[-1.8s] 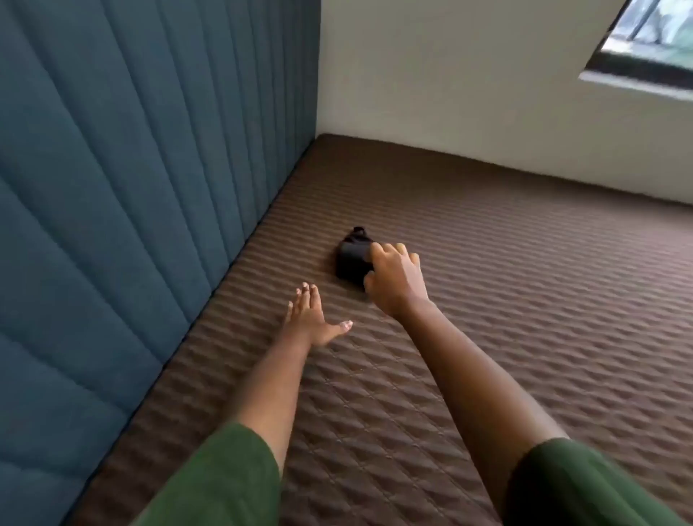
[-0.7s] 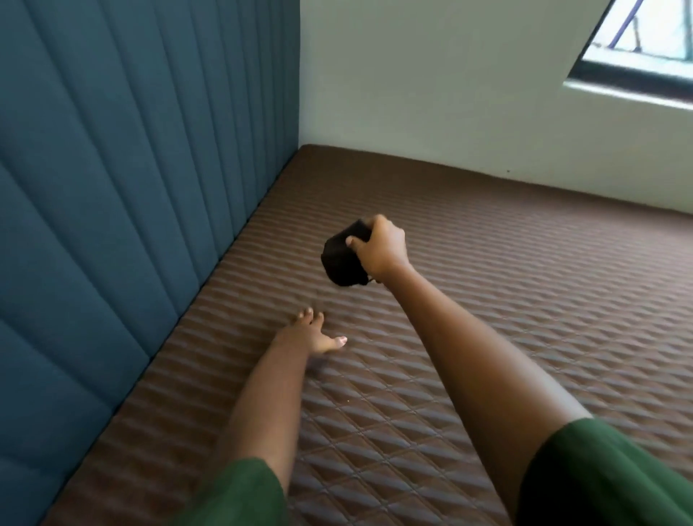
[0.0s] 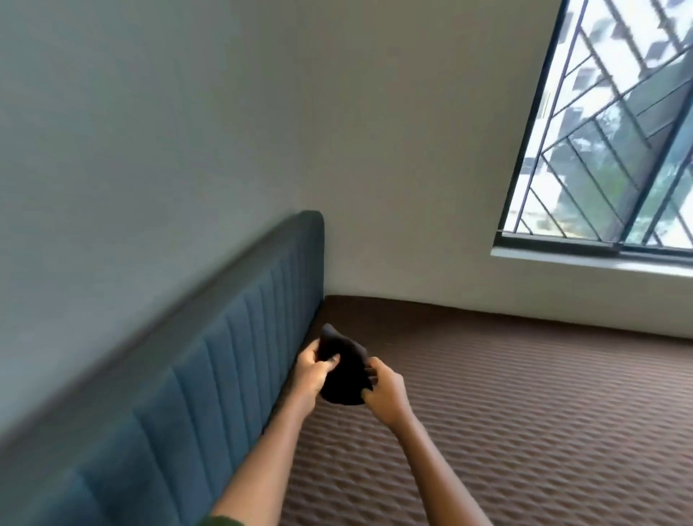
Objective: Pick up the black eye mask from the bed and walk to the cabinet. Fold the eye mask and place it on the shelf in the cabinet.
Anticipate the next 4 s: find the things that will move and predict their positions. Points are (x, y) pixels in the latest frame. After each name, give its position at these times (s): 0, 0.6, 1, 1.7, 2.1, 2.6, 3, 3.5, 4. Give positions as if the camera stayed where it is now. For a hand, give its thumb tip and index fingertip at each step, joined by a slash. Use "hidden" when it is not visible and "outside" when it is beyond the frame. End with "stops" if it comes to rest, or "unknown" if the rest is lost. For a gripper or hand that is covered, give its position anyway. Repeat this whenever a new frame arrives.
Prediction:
black eye mask: (344, 369) (41, 346) hidden hidden hidden hidden hidden hidden hidden
left hand: (339, 359)/(333, 344) outside unknown
right hand: (364, 396)/(358, 371) (32, 369)/(91, 339) unknown

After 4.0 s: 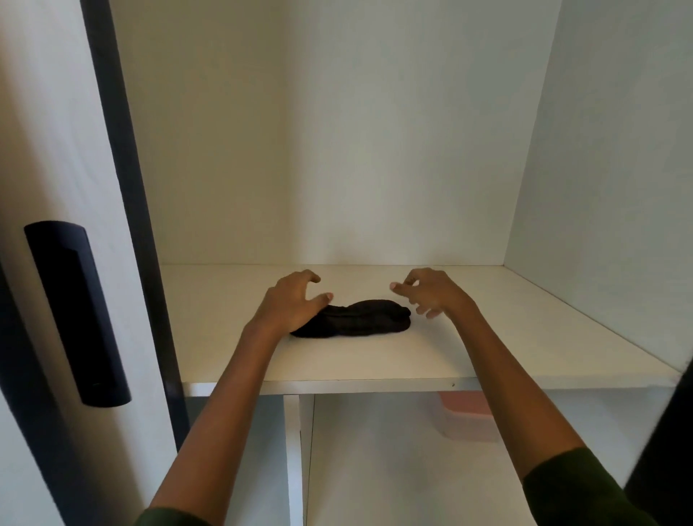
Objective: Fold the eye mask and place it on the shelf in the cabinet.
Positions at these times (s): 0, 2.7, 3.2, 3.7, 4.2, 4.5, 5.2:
black eye mask: (352, 320) (319, 316) (328, 309) (309, 320) (295, 318) (310, 315) (319, 317)
right hand: (392, 285)/(403, 294) (303, 301)/(294, 296) (298, 292)/(283, 284) (316, 275)/(302, 280) (293, 307)/(288, 290) (298, 314)/(313, 287) (332, 291)/(340, 276)

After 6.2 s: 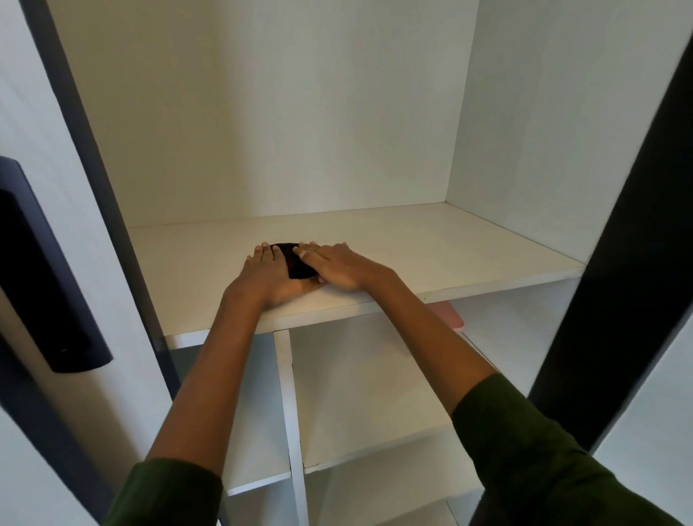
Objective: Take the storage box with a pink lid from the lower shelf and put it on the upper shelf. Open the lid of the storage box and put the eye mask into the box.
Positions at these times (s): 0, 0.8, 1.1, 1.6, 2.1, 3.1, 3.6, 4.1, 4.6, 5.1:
clear plastic storage box: (452, 334) (458, 330) (450, 332) (436, 348) (444, 360) (506, 412) (469, 225) (419, 238) (433, 228) (428, 229)
pink box lid: (445, 314) (438, 320) (432, 327) (412, 337) (422, 342) (490, 398) (466, 179) (411, 203) (434, 194) (434, 192)
left hand: (321, 277)/(274, 244) (417, 331)/(408, 337) (410, 326)/(402, 337) (391, 339)/(377, 348) (392, 347)/(392, 359) (425, 299)/(413, 266) (403, 309)/(382, 301) (397, 265)/(372, 252) (399, 234)/(354, 211) (399, 233)/(350, 212)
right hand: (307, 255)/(299, 253) (480, 333)/(470, 330) (456, 320)/(459, 316) (440, 319)/(438, 322) (446, 331)/(460, 319) (544, 355)/(508, 313) (539, 185)/(520, 191) (459, 200)/(463, 196) (398, 215)/(388, 219) (401, 217)/(382, 212)

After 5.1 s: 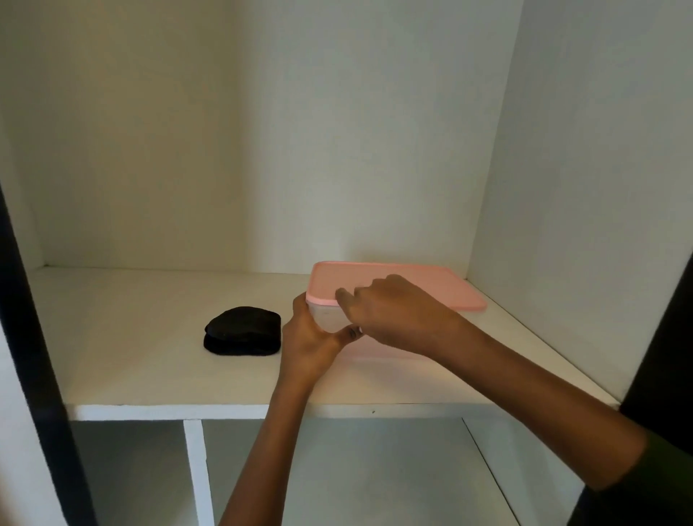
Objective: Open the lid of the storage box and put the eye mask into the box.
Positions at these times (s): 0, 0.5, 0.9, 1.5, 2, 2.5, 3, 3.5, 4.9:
black eye mask: (243, 331) (243, 331) (243, 331) (243, 331) (243, 331) (243, 331) (243, 331) (243, 331) (348, 254)
clear plastic storage box: (391, 324) (383, 323) (377, 323) (382, 317) (381, 315) (382, 312) (363, 312) (361, 318) (361, 318)
pink box lid: (395, 284) (386, 283) (381, 283) (411, 254) (504, 215) (479, 274) (492, 343) (498, 343) (498, 343)
left hand: (364, 321)/(319, 288) (365, 322)/(318, 289) (367, 320)/(319, 290) (370, 326)/(322, 295) (371, 325)/(320, 294) (370, 325)/(322, 295) (349, 324)/(299, 293) (270, 298)/(252, 264) (329, 239)/(314, 238)
right hand: (363, 304)/(345, 296) (379, 320)/(364, 302) (375, 315)/(362, 293) (390, 244)/(366, 227) (499, 191)/(504, 194) (464, 254)/(461, 242) (462, 319)/(461, 321) (405, 230)/(397, 230) (347, 247)/(379, 210)

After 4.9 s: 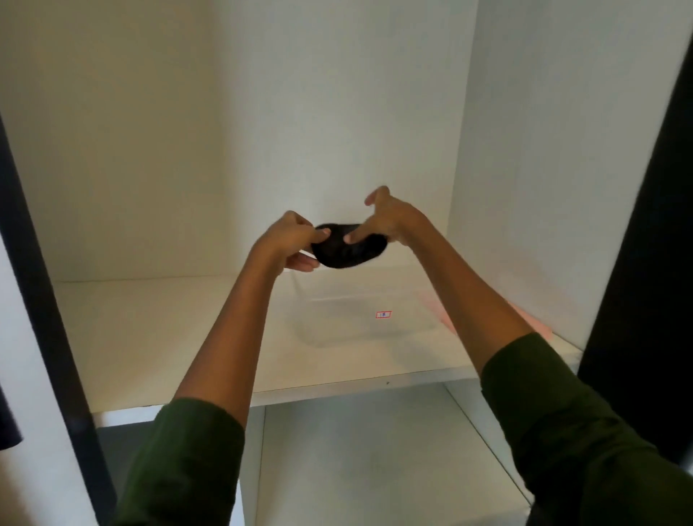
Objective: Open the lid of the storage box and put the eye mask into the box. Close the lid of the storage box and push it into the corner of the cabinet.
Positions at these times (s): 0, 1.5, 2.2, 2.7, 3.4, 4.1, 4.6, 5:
black eye mask: (348, 245) (360, 313) stops
pink box lid: (487, 316) (487, 316) (474, 308) (472, 277) (366, 222) (357, 261) (362, 271) (358, 271)
left hand: (329, 233)/(314, 233) (398, 231)/(381, 233) (517, 324)/(472, 299) (498, 323)/(476, 299) (305, 184)/(305, 204) (284, 257)/(283, 258) (297, 253)/(283, 260) (290, 257)/(279, 258)
right hand: (346, 239)/(370, 204) (457, 249)/(460, 244) (494, 310)/(508, 305) (513, 248)/(508, 239) (397, 182)/(391, 167) (402, 242)/(408, 239) (411, 257)/(416, 254) (408, 255)/(411, 253)

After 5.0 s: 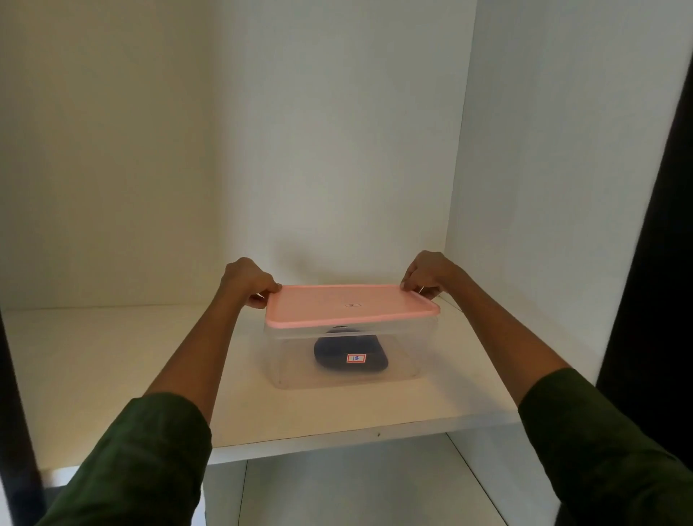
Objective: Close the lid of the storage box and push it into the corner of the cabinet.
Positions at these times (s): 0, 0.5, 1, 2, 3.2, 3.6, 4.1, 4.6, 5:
black eye mask: (351, 350) (351, 350) (351, 350) (349, 355) (377, 343) (427, 324) (445, 317) (441, 311) (441, 310)
clear plastic storage box: (350, 345) (350, 345) (350, 345) (349, 351) (378, 340) (437, 325) (456, 315) (448, 309) (445, 308)
pink box lid: (351, 305) (350, 308) (349, 307) (348, 310) (370, 303) (432, 288) (449, 283) (445, 281) (445, 280)
left hand: (279, 289)/(268, 290) (279, 295)/(276, 297) (281, 293)/(272, 297) (282, 297)/(273, 327) (371, 316)/(331, 292) (415, 271)/(395, 277) (458, 328)/(434, 304) (428, 314)/(421, 297) (425, 309)/(406, 288)
right hand: (403, 289)/(407, 286) (395, 291)/(403, 289) (396, 285)/(402, 288) (418, 298)/(419, 316) (430, 302)/(439, 307) (486, 297)/(488, 309) (497, 293)/(497, 304) (480, 281)/(482, 300) (476, 285)/(494, 291)

